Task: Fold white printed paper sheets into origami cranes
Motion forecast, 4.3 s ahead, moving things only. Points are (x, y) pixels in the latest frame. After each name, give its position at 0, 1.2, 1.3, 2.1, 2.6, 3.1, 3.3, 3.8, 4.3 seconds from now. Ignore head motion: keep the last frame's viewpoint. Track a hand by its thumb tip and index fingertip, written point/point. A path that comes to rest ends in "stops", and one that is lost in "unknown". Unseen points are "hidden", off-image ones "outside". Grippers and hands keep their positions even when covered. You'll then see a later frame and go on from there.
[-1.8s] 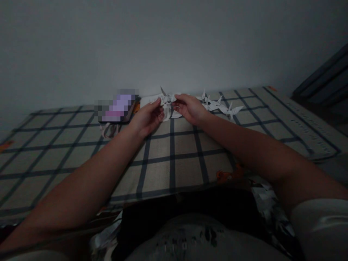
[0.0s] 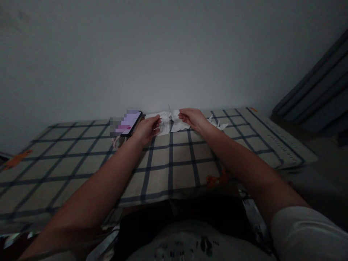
white paper crane: (170, 116) (211, 131) (210, 131) (207, 133) (208, 132) (208, 126) (207, 126) stops
left hand: (160, 115)/(159, 119) (198, 127)/(195, 132) (198, 127)/(194, 132) (198, 131)/(194, 134) (199, 135)/(201, 129) (200, 123)/(196, 127) (202, 121)/(198, 127) (199, 123)/(196, 126) (198, 124)/(197, 125)
right hand: (180, 110)/(180, 111) (220, 129)/(215, 126) (220, 131)/(215, 126) (214, 130)/(212, 129) (217, 133)/(211, 128) (213, 129)/(209, 126) (213, 129)/(207, 125) (206, 121)/(205, 123) (206, 121)/(205, 122)

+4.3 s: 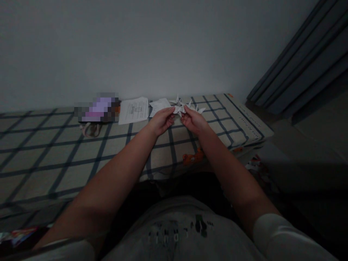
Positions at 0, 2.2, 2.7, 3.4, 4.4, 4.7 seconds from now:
white paper crane: (179, 109) (184, 116) (181, 117) (186, 118) stops
left hand: (175, 109)/(175, 110) (179, 114)/(177, 113) (175, 121)/(177, 116) (139, 107)/(140, 105) (129, 104)/(131, 100) (125, 103)/(127, 100)
right hand: (183, 106)/(182, 107) (198, 110)/(196, 112) (196, 111)/(195, 113) (156, 119)/(155, 120) (137, 121)/(141, 122) (141, 113)/(141, 112)

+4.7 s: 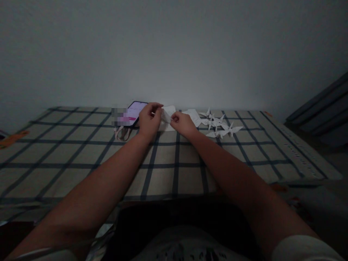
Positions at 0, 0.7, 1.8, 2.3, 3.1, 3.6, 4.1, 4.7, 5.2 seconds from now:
white printed paper sheet: (166, 116) (160, 108) (157, 109) (165, 103) (166, 109) (166, 109) (167, 107) stops
left hand: (160, 110)/(162, 108) (152, 103)/(164, 102) (154, 106)/(161, 101) (167, 110)/(168, 107) (170, 114)/(169, 110) (169, 114)/(167, 110) (165, 108)/(165, 110) (157, 104)/(155, 111) (160, 104)/(162, 109)
right hand: (172, 122)/(171, 121) (171, 124)/(168, 120) (167, 128)/(163, 116) (175, 111)/(174, 112) (176, 111)/(175, 111) (176, 111)/(174, 111) (178, 110)/(176, 110) stops

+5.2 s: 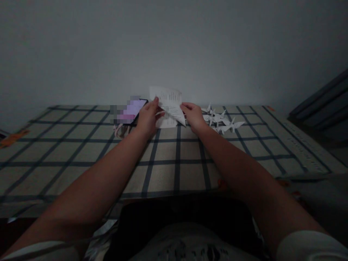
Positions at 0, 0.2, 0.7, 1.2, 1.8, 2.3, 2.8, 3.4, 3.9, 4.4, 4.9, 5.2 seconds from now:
white printed paper sheet: (169, 102) (169, 101) (164, 99) (163, 98) (161, 98) (156, 94) (156, 95) (159, 98) (156, 95) (160, 97) (166, 102) (166, 102)
left hand: (160, 100)/(162, 105) (173, 110)/(171, 115) (167, 107)/(166, 110) (171, 110)/(169, 114) (173, 111)/(169, 115) (169, 108)/(166, 113) (170, 109)/(169, 114) (172, 111)/(170, 116) (170, 110)/(167, 113) (167, 107)/(164, 110) (171, 110)/(170, 110) (170, 110)/(169, 109)
right hand: (180, 106)/(178, 105) (180, 105)/(178, 105) (175, 107)/(173, 108) (176, 107)/(175, 109) (175, 108)/(174, 112) (173, 110)/(172, 114) (175, 106)/(174, 112) (173, 109)/(174, 116) (171, 113)/(173, 117) (173, 109)/(175, 115) (176, 107)/(176, 110) (176, 108)/(175, 110)

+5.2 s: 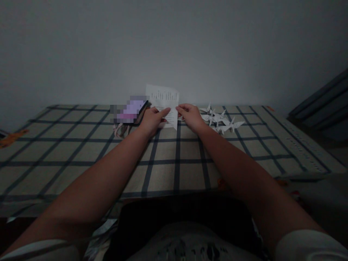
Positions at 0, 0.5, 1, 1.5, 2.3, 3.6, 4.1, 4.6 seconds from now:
white printed paper sheet: (165, 102) (165, 103) (167, 102) (165, 103) (167, 100) (168, 96) (172, 92) (176, 89)
left hand: (170, 110)/(169, 109) (170, 109)/(169, 109) (159, 100)/(160, 106) (155, 99)/(155, 104) (167, 106)/(165, 116) (171, 110)/(168, 118) (171, 110)/(169, 117) (175, 114)/(174, 116)

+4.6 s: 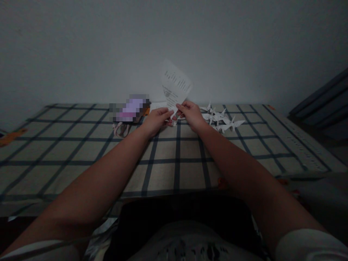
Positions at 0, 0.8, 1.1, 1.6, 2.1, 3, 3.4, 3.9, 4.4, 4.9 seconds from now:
white printed paper sheet: (176, 88) (178, 87) (172, 89) (171, 95) (167, 97) (175, 123) (175, 122) (175, 122) (170, 110) (172, 115)
left hand: (175, 113)/(174, 115) (175, 115)/(173, 120) (171, 108)/(171, 115) (167, 106)/(167, 111) (160, 100)/(162, 105) (172, 118)/(173, 119) (170, 117)/(169, 122) (171, 118)/(169, 122) (165, 103)/(163, 102) (171, 110)/(171, 111)
right hand: (176, 104)/(180, 109) (178, 103)/(180, 109) (174, 107)/(177, 112) (176, 104)/(178, 110) (177, 103)/(176, 110) (174, 115)/(173, 115) (178, 111)/(178, 112) (176, 112)/(175, 111) (179, 104)/(178, 107) (176, 107)/(176, 109)

